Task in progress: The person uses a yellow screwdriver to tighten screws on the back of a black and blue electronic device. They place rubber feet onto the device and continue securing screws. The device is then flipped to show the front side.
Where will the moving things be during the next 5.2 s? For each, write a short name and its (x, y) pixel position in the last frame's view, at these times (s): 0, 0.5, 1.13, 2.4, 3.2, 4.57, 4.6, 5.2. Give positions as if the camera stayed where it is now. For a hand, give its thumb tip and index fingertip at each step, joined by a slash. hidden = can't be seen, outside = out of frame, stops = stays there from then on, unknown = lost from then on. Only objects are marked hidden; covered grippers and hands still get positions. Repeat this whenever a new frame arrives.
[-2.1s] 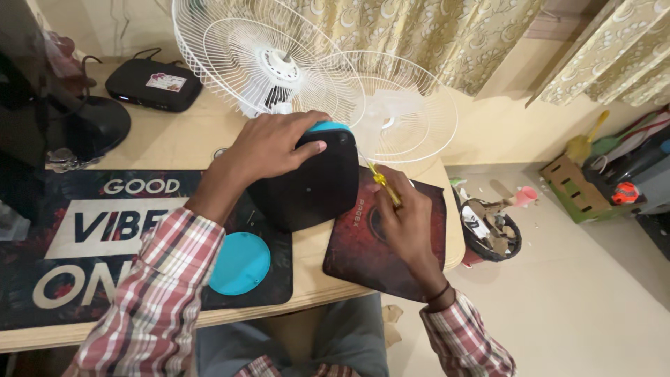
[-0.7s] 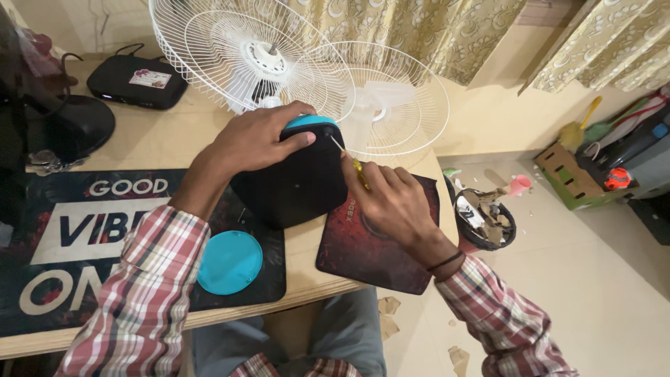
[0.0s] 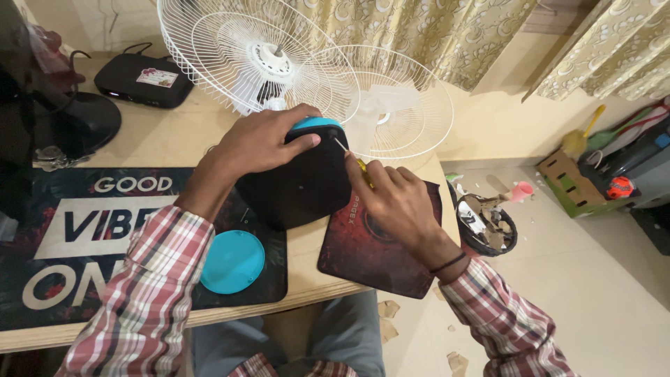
yellow screwdriver: (360, 163) (354, 162) (353, 164) (347, 152) (348, 155) (368, 171) (367, 170) (391, 183)
right hand: (370, 186)/(352, 155) (352, 164)/(349, 151) (359, 183)/(358, 158) (358, 178)/(347, 149) (347, 164)/(345, 147) (372, 183)/(374, 167) (371, 183)/(373, 167) (397, 195)/(393, 181)

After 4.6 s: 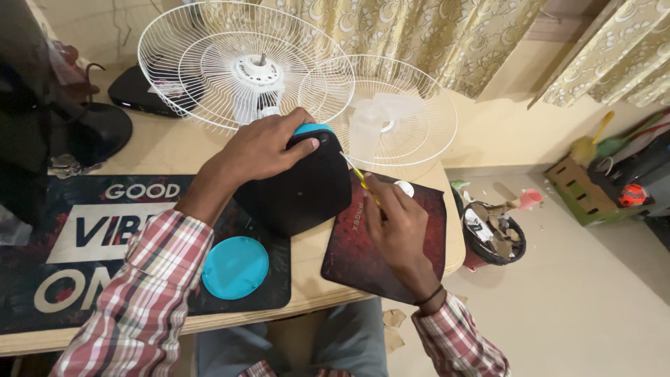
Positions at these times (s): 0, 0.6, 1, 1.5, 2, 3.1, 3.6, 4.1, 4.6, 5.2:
yellow screwdriver: (362, 179) (390, 191) (385, 205) (363, 209) (359, 207) (355, 195) (357, 187) (351, 182) (348, 178) (348, 172)
left hand: (314, 146)/(308, 126) (318, 146)/(307, 129) (328, 148)/(315, 131) (329, 147)/(318, 130) (322, 147)/(315, 130) (316, 157)/(311, 126) (323, 154)/(310, 128) stops
right hand: (367, 192)/(368, 176) (395, 204)/(391, 190) (388, 216)/(388, 205) (365, 221)/(369, 211) (362, 216)/(366, 204) (361, 210)/(355, 193) (365, 203)/(367, 197) (360, 196)/(360, 192) (355, 191)/(360, 184) (354, 186)/(357, 171)

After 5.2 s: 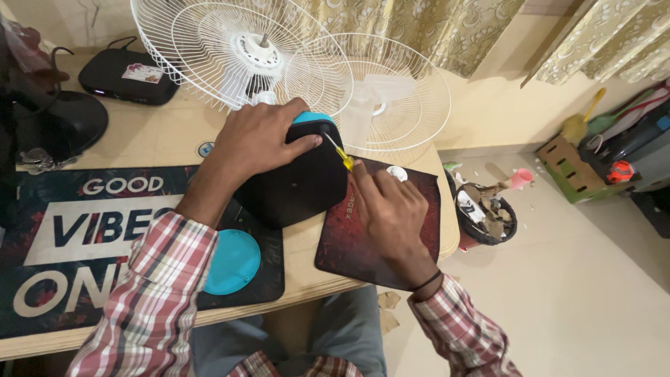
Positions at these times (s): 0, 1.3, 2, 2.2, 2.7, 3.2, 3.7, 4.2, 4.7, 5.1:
right hand: (353, 176)/(357, 160) (343, 177)/(348, 162) (360, 168)/(360, 175) (357, 169)/(351, 183) (364, 177)/(338, 183) (352, 182)/(353, 153) (350, 177)/(348, 149) (349, 177)/(346, 149) (346, 174)/(345, 149) (340, 171)/(343, 149)

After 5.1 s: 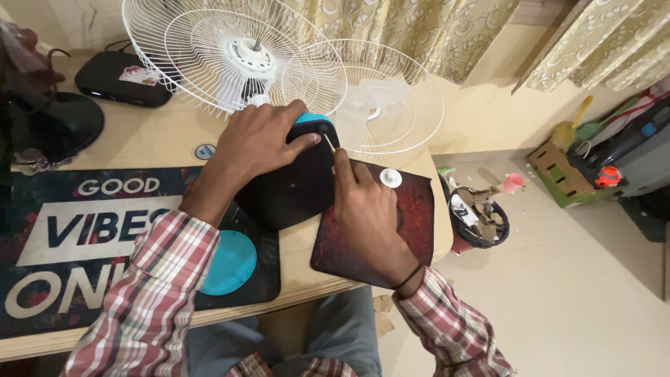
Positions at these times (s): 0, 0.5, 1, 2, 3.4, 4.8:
yellow screwdriver: (336, 155) (335, 158) (334, 167) (339, 159) (333, 150) (352, 187)
left hand: (318, 140)/(294, 117) (315, 139)/(293, 116) (315, 139)/(293, 118) (315, 140)/(308, 114) (310, 141)/(307, 108) (302, 138)/(275, 109)
right hand: (335, 172)/(339, 151) (341, 159)/(326, 154) (346, 163)/(323, 161) (341, 170)/(342, 148) (334, 157)/(334, 146) (362, 185)/(340, 190)

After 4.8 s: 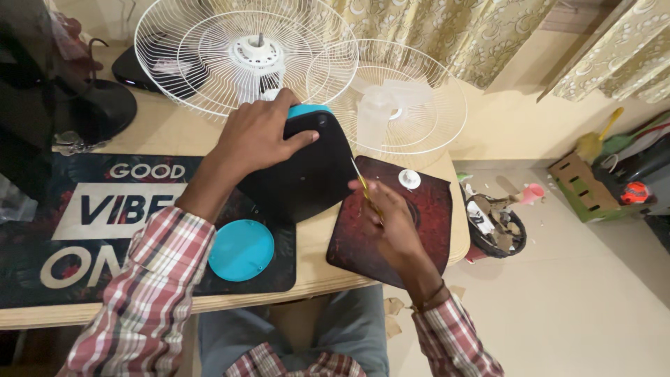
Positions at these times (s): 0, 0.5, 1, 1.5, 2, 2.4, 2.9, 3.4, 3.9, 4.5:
yellow screwdriver: (364, 186) (370, 210) (384, 201) (366, 174) (358, 162) (354, 158) (349, 148) (352, 151) (351, 160) (370, 197)
left hand: (316, 135)/(292, 105) (321, 137)/(298, 108) (330, 141)/(313, 112) (333, 140)/(313, 115) (333, 139)/(311, 116) (333, 140)/(310, 114) (331, 139)/(308, 117) (334, 138)/(308, 117) (333, 138)/(308, 118) (338, 142)/(311, 119)
right hand: (374, 185)/(352, 189) (378, 213)/(360, 214) (383, 212)/(375, 199) (371, 184)/(368, 168) (363, 172)/(357, 145) (359, 170)/(354, 144) (354, 171)/(352, 144) (357, 157)/(355, 145) (358, 157)/(341, 150) (373, 204)/(363, 194)

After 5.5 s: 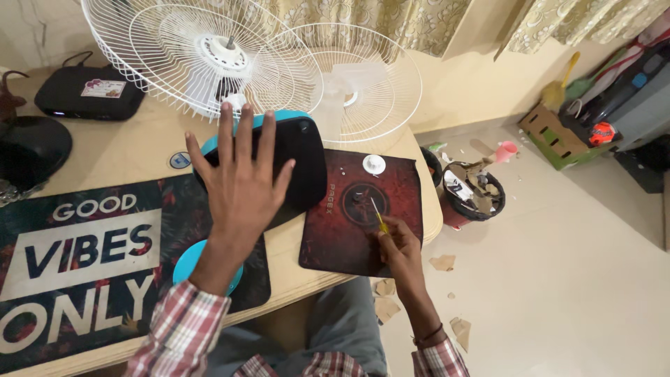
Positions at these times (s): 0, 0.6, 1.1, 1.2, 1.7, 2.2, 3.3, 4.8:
yellow screwdriver: (382, 224) (377, 204) (366, 171) (366, 171) (374, 174) (374, 171) (365, 171) (361, 179)
small dark screw: (358, 196) (358, 196) (358, 196) (358, 196) (360, 190) (362, 184) (350, 184) (206, 196)
left hand: (292, 161)/(270, 116) (321, 226)/(317, 213) (352, 219)/(348, 198) (352, 218)/(348, 199) (363, 192)/(364, 174) (358, 193)/(361, 174) (351, 190)/(343, 180) (210, 201)/(196, 190)
right hand: (381, 233)/(377, 220) (379, 214)/(385, 207) (371, 178)/(375, 175) (371, 180)/(375, 175) (392, 167)/(393, 166) (388, 168)/(390, 165) (360, 192)/(356, 184) (362, 192)/(364, 190)

